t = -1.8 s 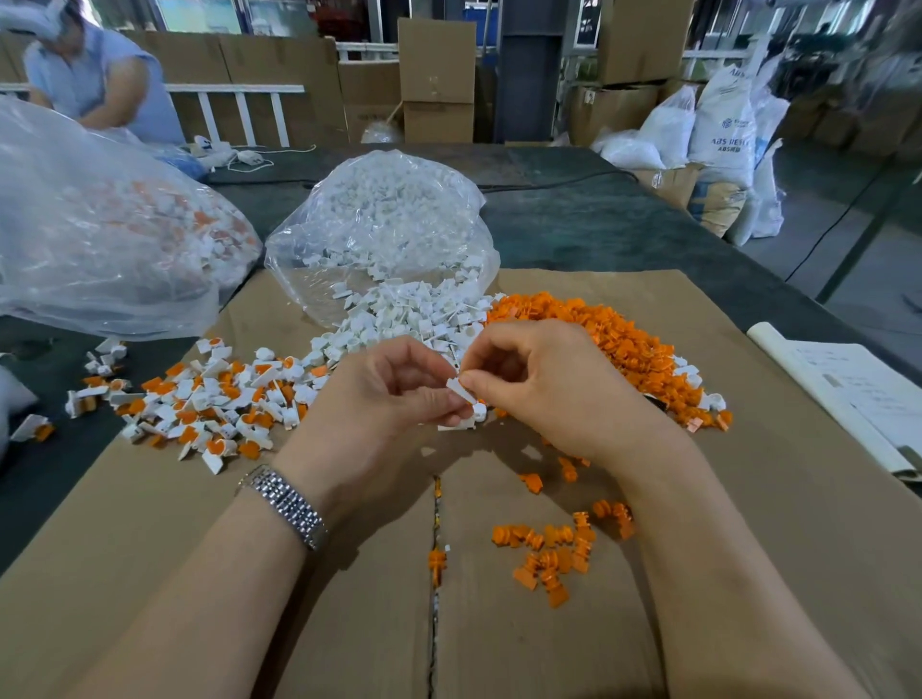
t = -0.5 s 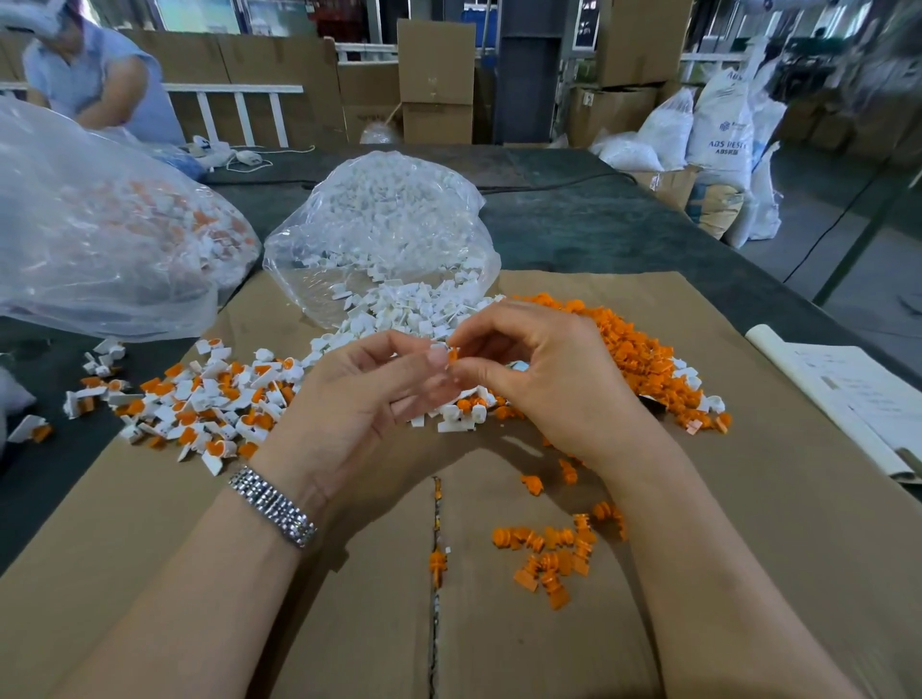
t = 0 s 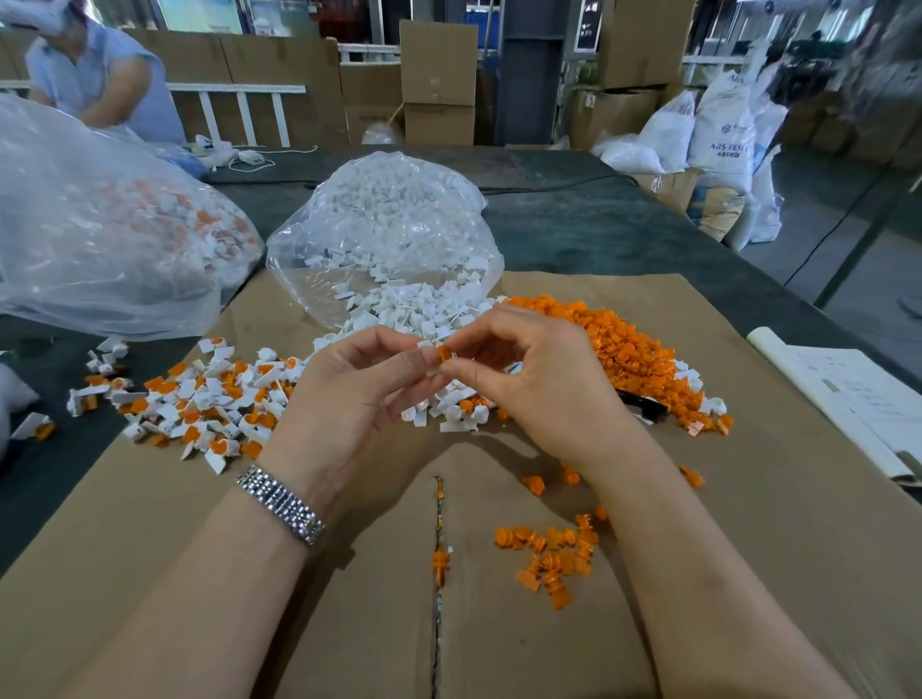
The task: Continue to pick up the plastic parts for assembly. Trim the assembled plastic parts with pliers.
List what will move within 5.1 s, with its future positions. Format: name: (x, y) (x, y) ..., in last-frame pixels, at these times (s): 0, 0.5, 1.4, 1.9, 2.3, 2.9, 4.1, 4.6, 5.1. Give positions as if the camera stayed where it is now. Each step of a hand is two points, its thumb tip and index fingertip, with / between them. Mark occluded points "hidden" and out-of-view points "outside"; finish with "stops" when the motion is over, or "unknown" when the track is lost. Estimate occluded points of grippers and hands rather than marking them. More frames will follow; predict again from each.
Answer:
pliers with red and black handles: (638, 405) (638, 405) (551, 381) (490, 399) (467, 404) (462, 405) (639, 428) stops
small white plastic part: (428, 347) (439, 355) (406, 348) (396, 334) (391, 338) (397, 348) (426, 378) (427, 391) hidden
small orange plastic part: (444, 353) (449, 362) (415, 348) (404, 332) (399, 336) (404, 344) (436, 377) hidden hidden
left hand: (435, 356)/(425, 355) (443, 365)/(438, 365) (418, 353)/(408, 353) (408, 333)/(394, 337) (405, 340)/(399, 340) (404, 354)/(398, 357) (425, 368)/(426, 373) (430, 374)/(429, 384) (422, 359)/(419, 374)
right hand: (444, 369)/(448, 351) (461, 357)/(456, 349) (533, 393)/(560, 390) (465, 384)/(457, 397) (428, 383)/(447, 418) (405, 374)/(459, 418) (452, 367)/(441, 347) (442, 385)/(438, 382) (429, 373)/(430, 367)

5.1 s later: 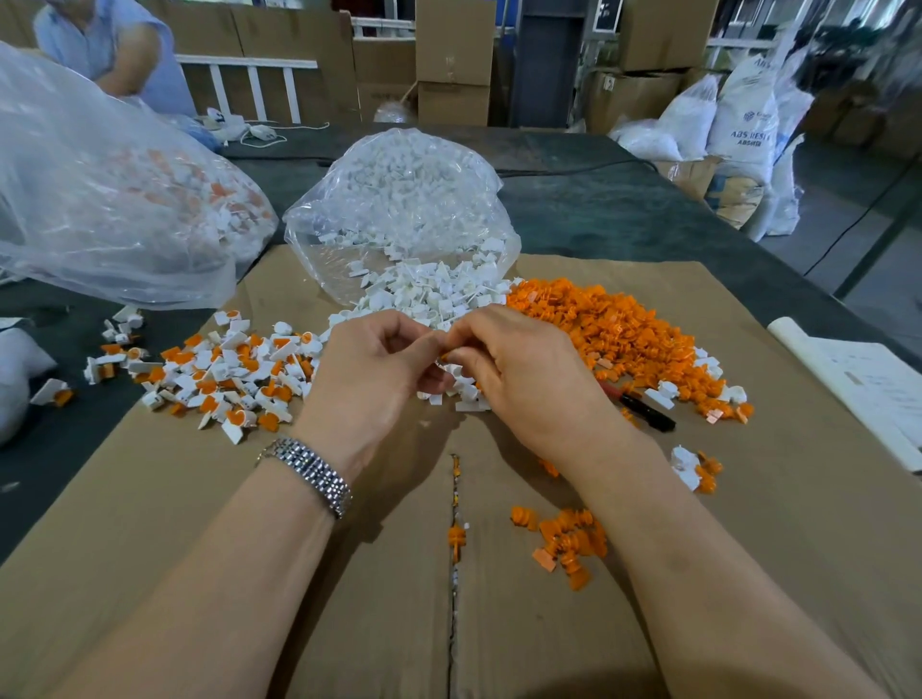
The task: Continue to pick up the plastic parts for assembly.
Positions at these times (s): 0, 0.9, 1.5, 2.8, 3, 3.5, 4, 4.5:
small white plastic part: hidden hidden (438, 385) (473, 357) (468, 347) (465, 344) stops
left hand: (441, 336)/(438, 351) (334, 334)/(318, 325) (434, 376)/(431, 378) (464, 362)/(468, 345) (462, 354)/(471, 341) (456, 349)/(463, 333) (456, 343)/(458, 325) (463, 355)/(455, 355)
right hand: (449, 350)/(450, 344) (528, 434)/(522, 422) (509, 345)/(499, 332) (472, 351)/(486, 338) (472, 336)/(484, 323) (475, 331)/(478, 327) (475, 349)/(472, 318) (471, 357)/(476, 337)

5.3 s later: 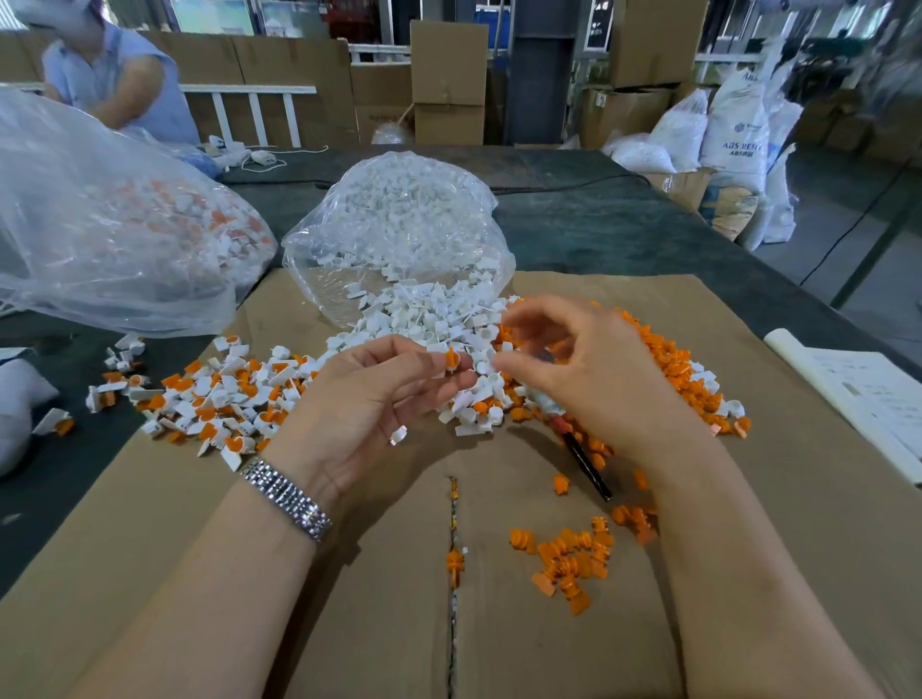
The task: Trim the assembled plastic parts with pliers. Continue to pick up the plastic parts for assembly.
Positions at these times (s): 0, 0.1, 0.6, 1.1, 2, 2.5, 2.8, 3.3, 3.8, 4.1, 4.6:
pliers with red and black handles: (566, 432) (566, 432) (570, 374) (503, 401) (495, 405) (541, 357) (562, 378) (641, 418) stops
small white plastic part: (441, 356) (436, 351) (431, 345) (423, 336) (421, 348) (428, 347) (435, 371) (444, 407) (440, 406) (439, 407) (440, 363)
small orange plastic part: (452, 357) (447, 353) (441, 345) (430, 335) (429, 349) (438, 346) (445, 368) (455, 404) (455, 390) (454, 382) (453, 368)
left hand: (450, 366)/(434, 368) (443, 360)/(433, 363) (436, 350)/(431, 350) (429, 336)/(427, 338) (426, 361)/(429, 365) (424, 345)/(423, 357) (433, 361)/(431, 369) (443, 394)/(444, 401) (445, 387)/(437, 399) (437, 382)/(432, 393) (440, 368)/(436, 371)
right hand: (488, 361)/(501, 327) (525, 364)/(563, 350) (549, 378)/(576, 402) (477, 392)/(496, 419) (452, 394)/(489, 429) (497, 336)/(530, 383) (519, 387)/(561, 357) (459, 397)/(449, 387) (446, 390)/(443, 385) (443, 391)/(441, 389) (468, 366)/(464, 344)

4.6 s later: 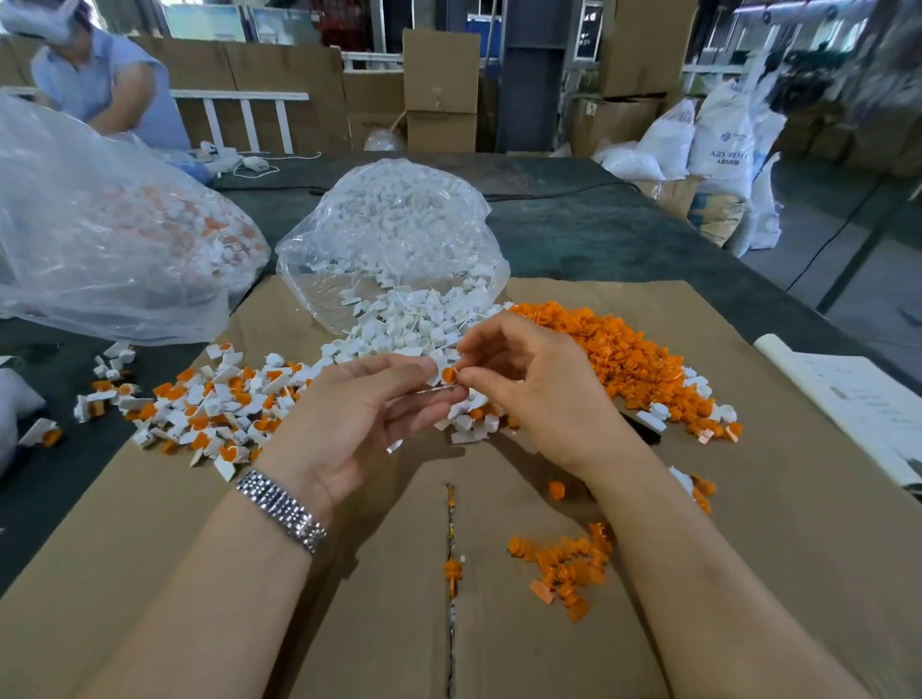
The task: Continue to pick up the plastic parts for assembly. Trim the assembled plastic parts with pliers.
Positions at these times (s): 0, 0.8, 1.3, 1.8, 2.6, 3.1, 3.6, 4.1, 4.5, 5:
small white plastic part: (436, 370) (446, 354) (446, 345) (438, 348) hidden hidden hidden hidden hidden hidden
small orange plastic part: (449, 375) (452, 363) (454, 355) (451, 358) hidden hidden hidden hidden hidden hidden
small white plastic part: hidden hidden hidden hidden hidden (456, 416) (462, 398) (451, 364) (450, 362) (439, 356)
left hand: (437, 375)/(433, 378) (454, 380)/(461, 368) (456, 371)/(454, 358) (456, 378)/(449, 359) (286, 363)/(274, 330) (471, 418)/(472, 408) (453, 390)/(465, 378) (448, 373)/(463, 349) (446, 367)/(460, 345) (439, 362)/(454, 342)
right hand: (464, 373)/(460, 351) (464, 361)/(463, 367) (464, 353)/(461, 355) (465, 355)/(457, 352) (528, 389)/(522, 386) (502, 389)/(516, 389) (493, 355)/(496, 368) (482, 343)/(482, 347) (463, 346)/(473, 357) (450, 366)/(466, 331)

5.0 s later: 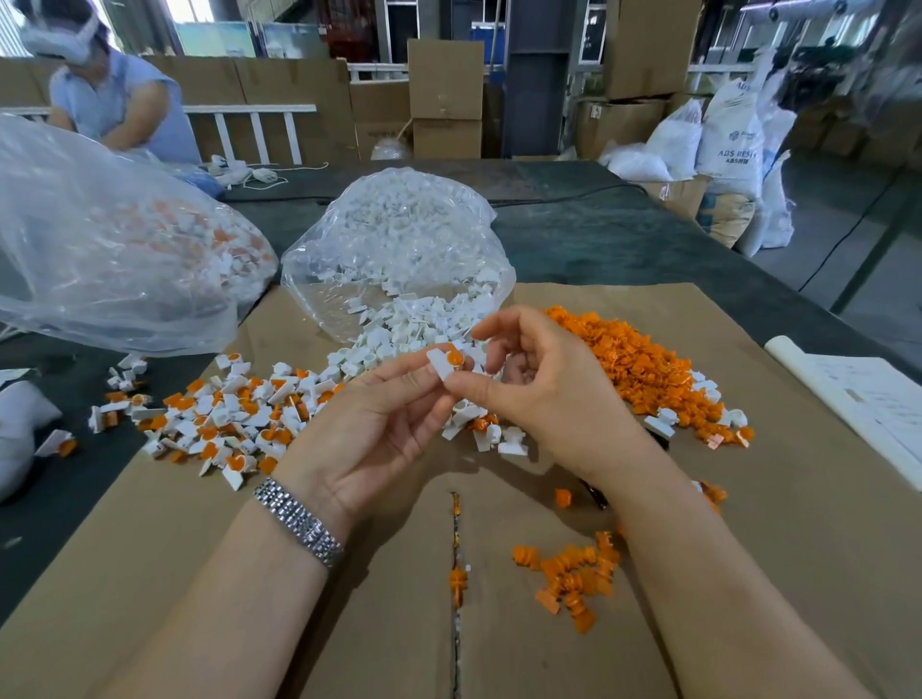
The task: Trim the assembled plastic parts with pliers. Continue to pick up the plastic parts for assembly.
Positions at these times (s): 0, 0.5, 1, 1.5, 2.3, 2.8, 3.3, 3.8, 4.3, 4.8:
pliers with red and black handles: (594, 468) (594, 468) (594, 468) (594, 468) (594, 468) (562, 385) (490, 421) (487, 422) (508, 401) (552, 393)
small white plastic part: (441, 365) (445, 363) (438, 366) (441, 372) (426, 364) (424, 362) (413, 351) (411, 357) (419, 349) (434, 386)
small orange plastic part: (455, 357) (459, 358) (452, 371) (455, 372) (439, 366) (437, 364) (423, 352) (419, 355) (429, 341) (444, 379)
left hand: (441, 371)/(456, 351) (434, 351)/(454, 351) (445, 372)/(445, 366) (450, 381)/(445, 375) (441, 373)/(430, 367) (439, 371)/(426, 365) (422, 358)/(407, 361) (418, 364)/(407, 364) (409, 352)/(418, 355) (428, 375)/(430, 389)
right hand: (452, 375)/(468, 339) (464, 372)/(460, 351) (470, 367)/(457, 356) (471, 364)/(459, 357) (500, 364)/(525, 351) (533, 376)/(552, 395) (467, 410)/(486, 453) (441, 403)/(486, 446) (473, 360)/(474, 412) (502, 401)/(552, 381)

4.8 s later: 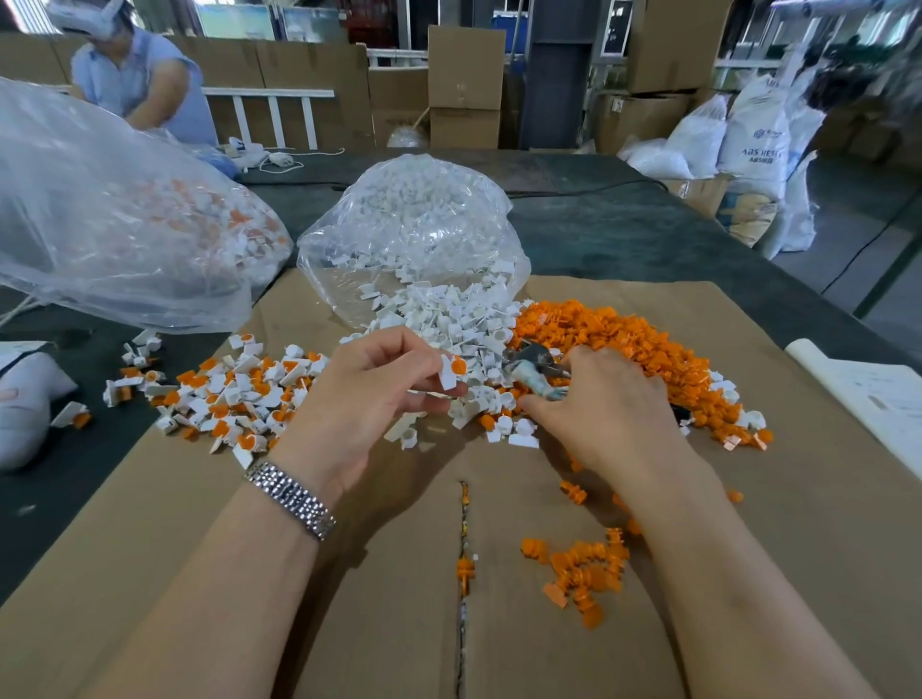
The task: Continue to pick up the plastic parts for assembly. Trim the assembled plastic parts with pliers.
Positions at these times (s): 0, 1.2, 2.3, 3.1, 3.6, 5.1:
pliers with red and black handles: (568, 385) (663, 406) stops
small white plastic part: hidden hidden (481, 385) (476, 367) (463, 354) (459, 354)
small orange plastic part: hidden hidden (512, 358) (494, 354) (481, 352) (473, 358)
left hand: (441, 362)/(443, 376) (498, 412)/(491, 408) (478, 380)/(489, 370) (473, 372)/(490, 362) (460, 363)/(485, 358) (466, 367)/(461, 370)
right hand: (514, 392)/(566, 374) (494, 425)/(507, 413) (521, 352)/(514, 342) (486, 362)/(494, 358) (488, 370)/(480, 336) (477, 368)/(474, 340)

